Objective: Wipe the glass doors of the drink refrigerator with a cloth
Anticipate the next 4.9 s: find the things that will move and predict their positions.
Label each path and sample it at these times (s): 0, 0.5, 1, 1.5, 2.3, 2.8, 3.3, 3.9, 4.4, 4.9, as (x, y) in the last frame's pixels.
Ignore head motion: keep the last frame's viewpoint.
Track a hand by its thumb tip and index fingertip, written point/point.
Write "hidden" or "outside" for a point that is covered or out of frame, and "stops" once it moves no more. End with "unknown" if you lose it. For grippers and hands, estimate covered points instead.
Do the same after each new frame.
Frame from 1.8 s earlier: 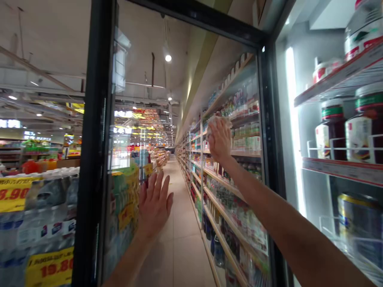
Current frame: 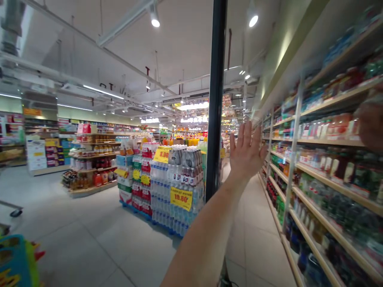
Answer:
white wiping cloth: (372, 108) (321, 124) outside outside (327, 131) (345, 124) (344, 126) (317, 141) outside outside
right hand: (351, 121)/(345, 96) (324, 134)/(318, 114) (362, 121)/(368, 97) (352, 126)/(356, 105) (337, 138)/(332, 117) (352, 137)/(351, 114) (347, 140)/(341, 119) (331, 153)/(318, 134) outside outside

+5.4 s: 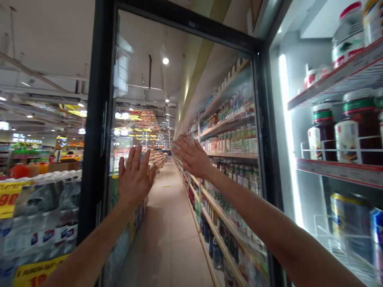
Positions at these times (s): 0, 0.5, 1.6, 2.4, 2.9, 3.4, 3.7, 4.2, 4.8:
white wiping cloth: (181, 145) (215, 142) (220, 160) (236, 165) (213, 184) (224, 183) (197, 205) (225, 197) (201, 212)
right hand: (191, 151)/(183, 140) (208, 155)/(206, 141) (215, 172)/(213, 159) (220, 178)/(221, 164) (212, 197)/(208, 184) (215, 196)/(212, 182) (204, 213)/(195, 202) (212, 216)/(210, 201) (207, 220)/(200, 207)

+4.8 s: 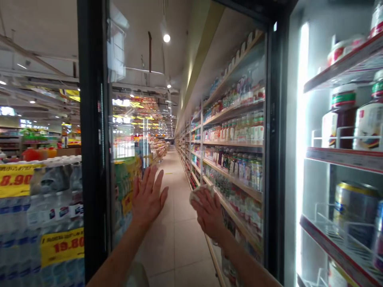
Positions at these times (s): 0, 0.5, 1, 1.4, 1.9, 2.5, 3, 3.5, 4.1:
white wiping cloth: (201, 196) (241, 170) (223, 176) (215, 173) (240, 161) (184, 164) (233, 142) (233, 139) (219, 145)
right hand: (207, 203)/(200, 191) (224, 184)/(227, 170) (221, 186)/(219, 174) (217, 182)/(214, 169) (225, 175)/(226, 162) (191, 173)/(182, 162) (218, 155)/(219, 141) (221, 152)/(221, 139) (214, 157)/(211, 144)

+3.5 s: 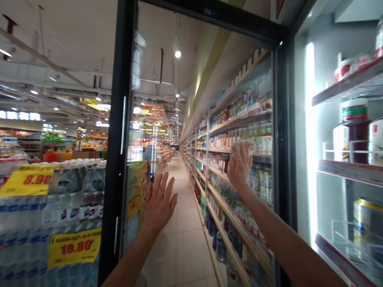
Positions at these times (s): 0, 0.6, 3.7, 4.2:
white wiping cloth: (242, 150) (228, 155) (173, 128) (198, 141)
left hand: (174, 194)/(174, 179) (174, 194)/(174, 178) (181, 142)/(176, 128) (191, 146)/(193, 131)
right hand: (230, 162)/(230, 149) (223, 167)/(220, 154) unknown

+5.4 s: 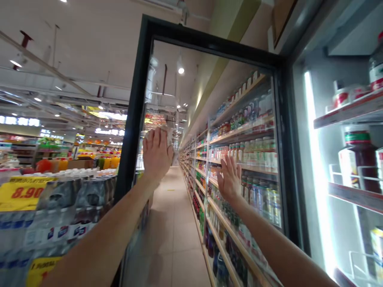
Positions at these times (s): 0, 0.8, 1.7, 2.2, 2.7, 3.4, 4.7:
white wiping cloth: (159, 135) (193, 185) (175, 135) (206, 155) (201, 154) (189, 167) (224, 202)
left hand: (181, 154)/(179, 138) (184, 188)/(192, 173) (193, 152)/(191, 136) (202, 159)/(204, 145) (201, 167)/(204, 153) (173, 172)/(169, 153) (187, 213)/(185, 193)
right hand: (218, 173)/(221, 158) (220, 173)/(221, 159) (223, 173)/(227, 158) (224, 173)/(225, 158) (225, 173)/(226, 159) (186, 173)/(186, 158) (222, 212)/(219, 199)

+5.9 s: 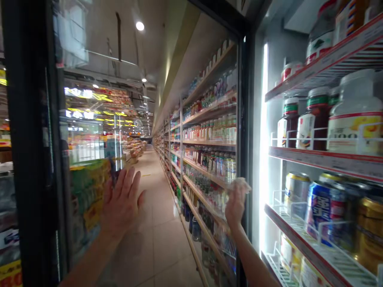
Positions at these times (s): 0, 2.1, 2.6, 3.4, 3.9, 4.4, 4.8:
white wiping cloth: (240, 188) hidden (193, 177) (209, 130) (228, 140) (207, 131) (205, 129)
left hand: (144, 191)/(140, 174) (116, 205)/(135, 188) (110, 206)/(131, 190) (110, 206)/(128, 189) (111, 206)/(129, 190) (122, 191)/(130, 174) (131, 169)/(125, 149)
right hand: (230, 198)/(231, 185) outside (176, 193)/(170, 184) (205, 142)/(200, 135) (218, 147)/(217, 136) (201, 143)/(202, 129) (196, 142)/(196, 128)

